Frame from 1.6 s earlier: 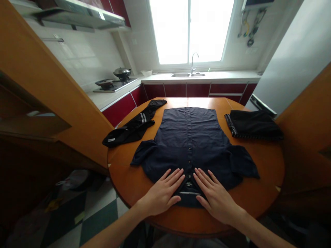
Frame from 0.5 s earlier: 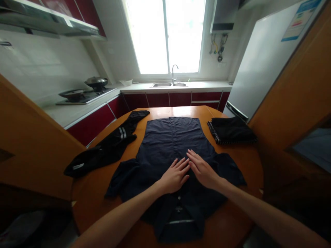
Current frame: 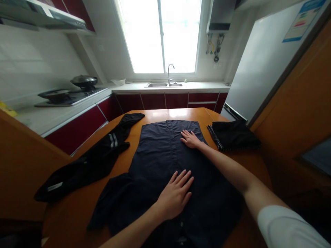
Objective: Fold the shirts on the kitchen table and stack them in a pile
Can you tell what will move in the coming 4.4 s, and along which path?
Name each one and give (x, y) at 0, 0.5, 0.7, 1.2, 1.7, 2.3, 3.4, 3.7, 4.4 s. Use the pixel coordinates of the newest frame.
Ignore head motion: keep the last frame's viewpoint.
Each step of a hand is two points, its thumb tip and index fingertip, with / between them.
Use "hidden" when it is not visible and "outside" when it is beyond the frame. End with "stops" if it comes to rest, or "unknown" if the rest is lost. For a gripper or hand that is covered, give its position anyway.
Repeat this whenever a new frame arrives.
left hand: (191, 193)/(196, 178) (190, 194)/(195, 178) (190, 194)/(196, 176) (190, 195)/(195, 177) (192, 196)/(196, 179) (169, 148)/(169, 139) (166, 127)/(165, 124) (170, 129)/(168, 125) (169, 142)/(168, 136)
right hand: (181, 139)/(181, 132) (185, 127)/(186, 122) (173, 138)/(171, 131) (185, 124)/(186, 120) (172, 153)/(168, 146) unknown

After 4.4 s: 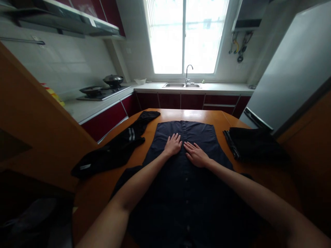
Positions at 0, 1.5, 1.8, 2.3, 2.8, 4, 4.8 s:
left hand: (182, 142)/(182, 136) (182, 141)/(182, 135) (181, 141)/(182, 135) (182, 141)/(182, 135) (180, 181)/(182, 165) (132, 173)/(128, 175) (152, 164)/(151, 164)
right hand: (186, 154)/(183, 144) (202, 132)/(203, 127) (193, 145)/(193, 138) (209, 151)/(210, 143) (184, 176)/(184, 163) (184, 179)/(184, 166) (174, 193)/(168, 184)

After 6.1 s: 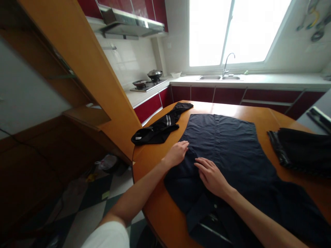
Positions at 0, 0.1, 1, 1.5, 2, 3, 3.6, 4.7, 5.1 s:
left hand: (187, 148)/(190, 144) (189, 155)/(190, 146) (186, 161)/(188, 150) (179, 185)/(184, 170) (193, 152)/(195, 145) (190, 151)/(193, 144) (194, 157)/(197, 149) (185, 165)/(190, 153) (231, 173)/(241, 163)
right hand: (200, 171)/(192, 165) (199, 172)/(192, 163) (195, 175)/(193, 160) (196, 175)/(193, 161) (197, 175)/(193, 160) (199, 168)/(196, 157) (196, 172)/(191, 171) unknown

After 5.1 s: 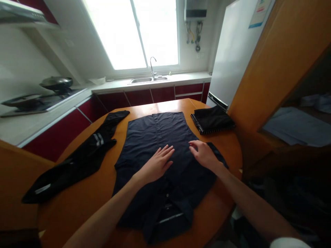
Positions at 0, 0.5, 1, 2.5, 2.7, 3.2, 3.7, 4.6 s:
left hand: (172, 162)/(176, 150) (194, 165)/(198, 155) (192, 158)/(195, 153) (184, 157)/(189, 148) (193, 167)/(199, 161) (196, 173)/(202, 173) (182, 154)/(187, 153) (167, 135)/(168, 136)
right hand: (191, 148)/(188, 144) (222, 160)/(223, 159) (222, 153)/(223, 154) (198, 139)/(199, 142) (199, 139)/(200, 141) (204, 134)/(202, 136) (199, 141)/(193, 140) (184, 161)/(186, 161)

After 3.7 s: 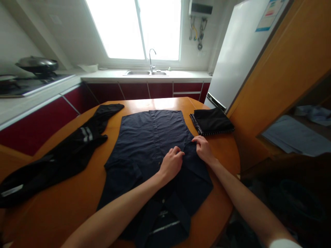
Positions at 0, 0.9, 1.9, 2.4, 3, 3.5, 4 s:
left hand: (180, 157)/(185, 155) (167, 136)/(167, 137) (187, 165)/(189, 152) (187, 165)/(188, 150) stops
right hand: (199, 143)/(192, 142) (182, 164)/(184, 163) (194, 144)/(196, 138) (189, 148)/(186, 140) (187, 153)/(187, 142) (199, 174)/(195, 160) (190, 152)/(187, 142)

